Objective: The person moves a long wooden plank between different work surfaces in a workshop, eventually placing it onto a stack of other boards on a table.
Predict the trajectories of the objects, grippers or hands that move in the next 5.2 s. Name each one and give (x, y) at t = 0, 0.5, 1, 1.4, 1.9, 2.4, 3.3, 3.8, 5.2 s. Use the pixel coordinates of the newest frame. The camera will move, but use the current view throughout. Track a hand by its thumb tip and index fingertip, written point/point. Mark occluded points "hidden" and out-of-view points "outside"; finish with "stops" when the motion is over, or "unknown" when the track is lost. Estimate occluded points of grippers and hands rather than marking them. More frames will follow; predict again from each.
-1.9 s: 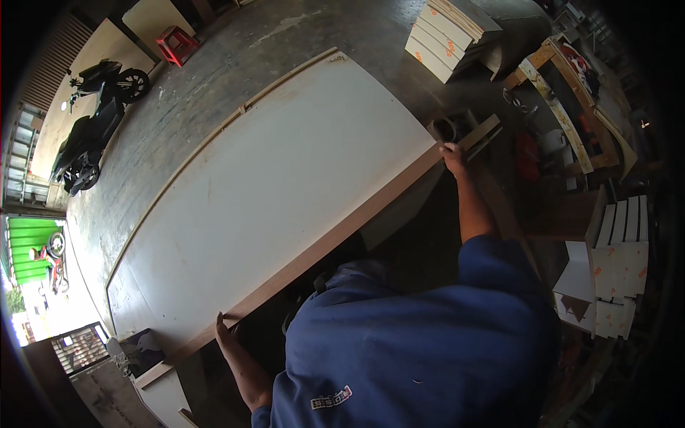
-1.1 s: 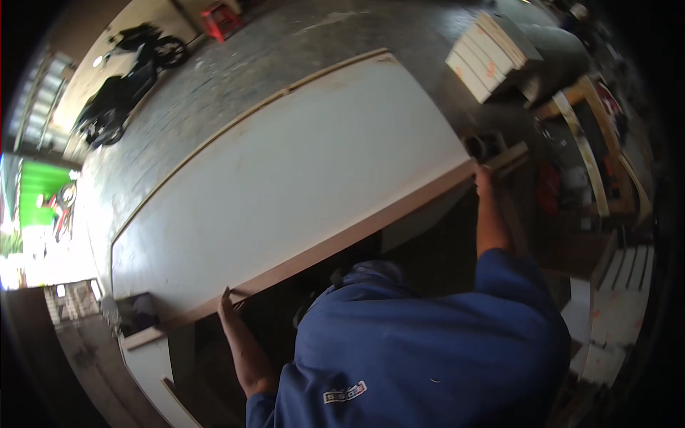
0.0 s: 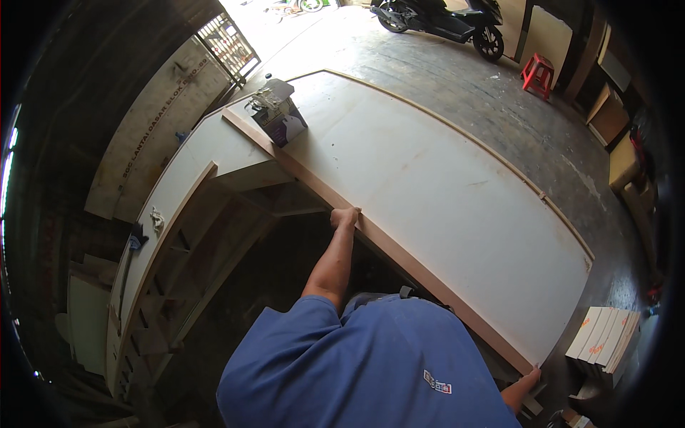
long reddish wooden strip: (391, 248) (388, 247) (388, 248) (388, 249) (438, 292) (434, 290) (394, 250) (426, 284) (429, 259)
left hand: (359, 210)/(347, 218) (358, 209)/(346, 218) (355, 208)/(345, 216) (350, 209)/(342, 217) (360, 205)/(349, 207) (357, 204)/(351, 206) (357, 207)/(344, 216) (347, 203)/(343, 207) (352, 343)/(342, 338)
right hand: (539, 362)/(534, 369) (540, 362)/(534, 369) (540, 362)/(535, 369) (538, 362)/(534, 366) (532, 367)/(530, 371) (530, 368)/(528, 372) (539, 369)/(537, 371) (532, 367)/(530, 369) (435, 410)/(434, 412)

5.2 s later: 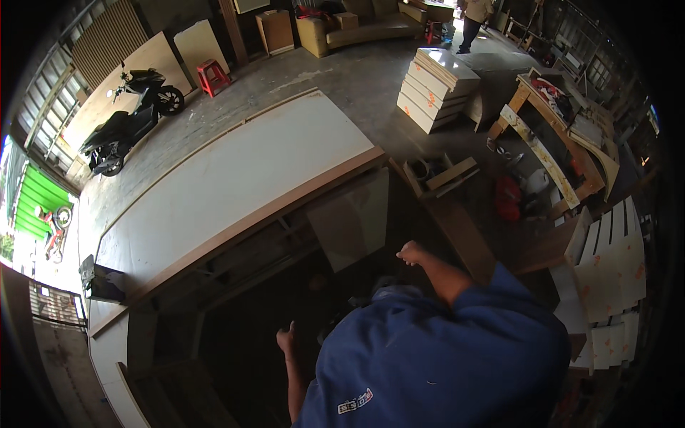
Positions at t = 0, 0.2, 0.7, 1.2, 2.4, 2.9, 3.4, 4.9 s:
left hand: (294, 322)/(289, 331) (308, 272)/(292, 270) (368, 172)/(357, 152) (375, 165)/(362, 159) (406, 215)/(394, 213) (424, 363)/(425, 370) outside/(438, 422) unknown
right hand: (396, 256)/(402, 258) (403, 250)/(406, 253) (462, 267)/(466, 268) (472, 217)/(474, 222) (460, 206)/(460, 208) (409, 219)/(411, 219) (386, 295)/(384, 293) outside

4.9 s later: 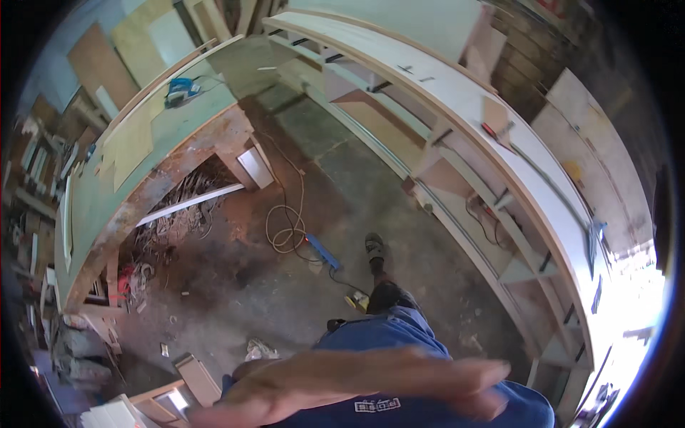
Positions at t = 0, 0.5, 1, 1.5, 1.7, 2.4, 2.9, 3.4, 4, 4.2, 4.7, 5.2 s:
left hand: outside (297, 5)/outside (306, 55)/(303, 56) (283, 50)/(278, 59) (273, 45)/(266, 54) (251, 17)/(250, 24) (233, 18)/(233, 26) (219, 21)/(219, 29) (190, 33)/(190, 40) (173, 53)/(175, 58) (159, 82)/(162, 89) (163, 92)/(160, 101)
right hand: (439, 354)/(440, 350) (412, 142)/(413, 145) (388, 151)/(390, 153) (356, 106)/(358, 106) (323, 68)/(326, 70) (257, 37)/(259, 39) (269, 44)/(267, 47) (235, 43)/(236, 44) (236, 44)/(236, 45) (220, 48)/(221, 49) (182, 63)/(183, 64) (159, 81)/(161, 81)

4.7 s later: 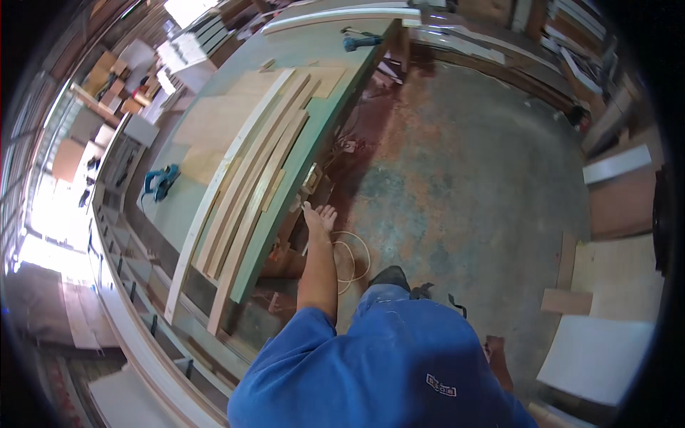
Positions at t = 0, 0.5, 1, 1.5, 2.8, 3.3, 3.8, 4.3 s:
shorter light wooden plank: (244, 163) (244, 163) (244, 163) (244, 163) (284, 157) (285, 179) (280, 277) (342, 402)
left hand: (305, 200)/(323, 206) (297, 198)/(312, 190) (295, 205)/(301, 196) (349, 210)/(357, 222) (450, 200)/(455, 196) (458, 228)/(459, 223) (455, 315)/(454, 308) outside
right hand: (487, 336)/(485, 336) (490, 254)/(490, 256) (468, 165)/(470, 170) (381, 109)/(383, 111) (304, 121)/(315, 128) (325, 150)/(329, 147) (347, 208)/(343, 201) (327, 348)/(306, 343)

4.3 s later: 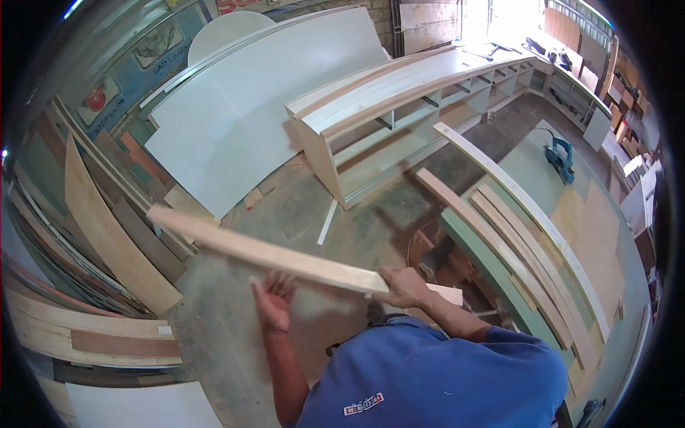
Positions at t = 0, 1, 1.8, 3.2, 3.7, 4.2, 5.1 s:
shorter light wooden plank: (310, 269) (296, 124) (419, 79) (509, 82) (522, 80) (534, 80) (546, 83)
left hand: (251, 280)/(276, 272) (232, 91)/(242, 92) (401, 30)/(398, 31) (502, 52)/(506, 58) (521, 61)/(524, 67) (535, 62)/(539, 69) (526, 53)/(527, 57)
right hand: (373, 294)/(385, 274) (457, 127)/(464, 122) (451, 155)/(458, 149) (531, 82)/(534, 84) (532, 79)/(536, 76) (541, 84)/(545, 86) (558, 83)/(559, 81)

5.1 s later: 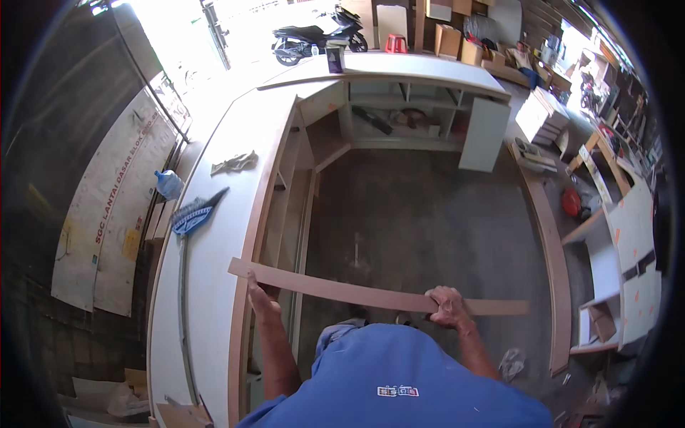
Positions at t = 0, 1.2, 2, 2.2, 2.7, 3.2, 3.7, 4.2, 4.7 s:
shorter light wooden plank: (375, 297) (352, 100) (323, 77) (324, 78) (323, 73) (326, 78) (317, 79) (320, 86) (316, 86)
purple metal glue can: (336, 57) (336, 57) (336, 57) (336, 57) (335, 57) (346, 52) (384, 53) (380, 48) (381, 47)
left hand: (248, 271)/(262, 268) (273, 129)/(275, 136) (320, 80)/(315, 78) (316, 81)/(313, 80) (324, 75)/(318, 75) (320, 81)/(314, 78) (311, 83)/(306, 78) (315, 90)/(309, 87) (314, 94)/(311, 91)
right hand: (427, 316)/(429, 299) (384, 95)/(380, 88) (333, 77)/(329, 74) (326, 61)/(324, 58) (329, 50)/(329, 49) (346, 35)/(347, 36) (381, 38)/(384, 38) (370, 37)/(372, 36) (351, 64)/(351, 62)

